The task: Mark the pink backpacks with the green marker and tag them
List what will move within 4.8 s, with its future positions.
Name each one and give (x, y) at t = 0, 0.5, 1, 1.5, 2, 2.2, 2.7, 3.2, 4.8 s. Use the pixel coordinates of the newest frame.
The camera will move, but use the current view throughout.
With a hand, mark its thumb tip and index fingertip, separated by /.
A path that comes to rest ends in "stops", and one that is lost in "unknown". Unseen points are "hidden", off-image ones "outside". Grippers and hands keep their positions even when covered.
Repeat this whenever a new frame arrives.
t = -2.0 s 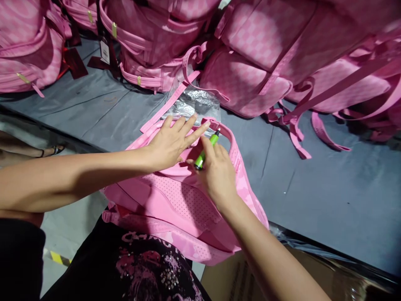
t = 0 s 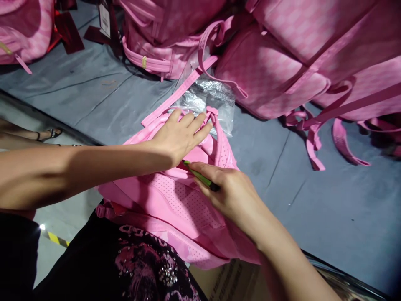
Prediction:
green marker: (202, 177) (207, 181) (202, 179) (186, 174) (180, 171) (180, 170) (172, 168) (173, 168) (278, 156)
pink backpack: (182, 199) (186, 204) (195, 211) (196, 209) (195, 205) (195, 203) (189, 202) (189, 203) (181, 204)
left hand: (185, 149)/(212, 125) (186, 147)/(210, 124) (166, 157)/(202, 117) (158, 150)/(200, 117) (155, 148)/(177, 103) (156, 146)/(176, 105) (155, 144)/(176, 106) (155, 143)/(175, 107) (140, 150)/(155, 116)
right hand: (201, 179)/(189, 172) (202, 178)/(189, 173) (190, 178)/(183, 164) (179, 175)/(173, 161) (176, 172)/(170, 158) (174, 171)/(168, 156) (170, 169)/(164, 155) (169, 170)/(161, 156) (271, 150)/(262, 134)

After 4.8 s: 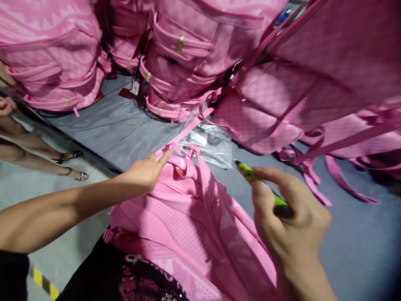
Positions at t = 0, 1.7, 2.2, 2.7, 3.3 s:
green marker: (263, 189) hidden hidden (215, 215) (214, 200)
pink backpack: (191, 230) (152, 186) (134, 217) (163, 247) (177, 240)
small black label: hidden hidden (139, 188) (171, 200) (164, 192)
left hand: (156, 177)/(170, 150) (166, 179)/(175, 147) (129, 183)/(140, 179) (153, 210)/(155, 189) (152, 196)/(155, 193)

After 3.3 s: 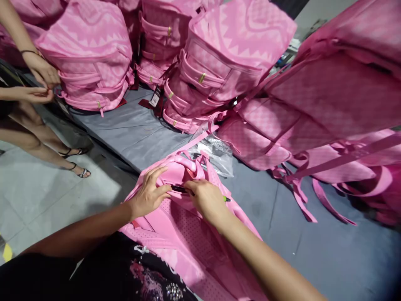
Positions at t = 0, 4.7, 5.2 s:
pink backpack: (188, 230) hidden (385, 253)

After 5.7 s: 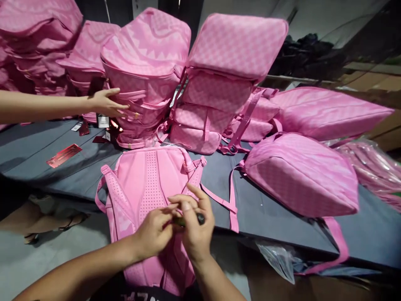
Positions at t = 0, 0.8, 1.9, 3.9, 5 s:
green marker: (190, 220) (199, 222) (209, 197) hidden (188, 191)
pink backpack: (154, 213) (164, 204) (162, 188) (167, 249) (175, 228)
left hand: (179, 222)/(186, 222) (195, 199)/(186, 190) (185, 189)/(180, 192) (159, 190)/(165, 166) (167, 194)/(176, 168)
right hand: (185, 200)/(186, 185) (190, 217)/(198, 204) (194, 192)/(194, 192) unknown

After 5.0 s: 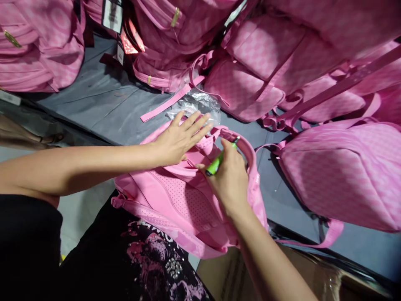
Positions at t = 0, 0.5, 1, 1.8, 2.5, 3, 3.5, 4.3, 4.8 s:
green marker: (219, 159) (207, 148) (223, 172) (205, 166) (204, 168) (204, 168) (200, 168) (190, 164) (184, 159)
left hand: (188, 154)/(212, 126) (188, 155)/(218, 123) (188, 153)/(210, 125) (189, 149)/(209, 126) (188, 145)/(206, 125) (188, 145)/(206, 125) (187, 146)/(206, 125) (164, 141)/(200, 123) (163, 140)/(191, 116)
right hand: (205, 160)/(219, 139) (198, 154)/(209, 130) (211, 170)/(213, 163) (201, 168)/(190, 161) (199, 167)/(189, 161) (194, 166)/(191, 159) (193, 166)/(190, 160) (183, 163)/(182, 154) (178, 159)/(177, 151)

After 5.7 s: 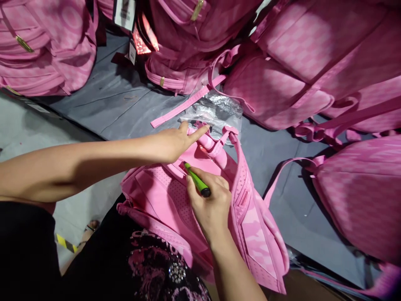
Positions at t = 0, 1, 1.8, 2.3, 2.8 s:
green marker: (197, 181) hidden (213, 121) (231, 123) (256, 186)
pink backpack: (204, 213) (206, 225) (195, 196) (207, 216) (215, 231)
small black label: hidden hidden hidden (219, 121) (223, 171)
left hand: (173, 151)/(207, 127) (151, 165)/(180, 143) (154, 153)/(186, 137) (165, 156)/(203, 134) (183, 155)/(218, 137)
right hand: (187, 175)/(186, 166) (388, 204)/outside (203, 126)/(210, 119) (225, 129)/(224, 129) (254, 178)/(245, 170)

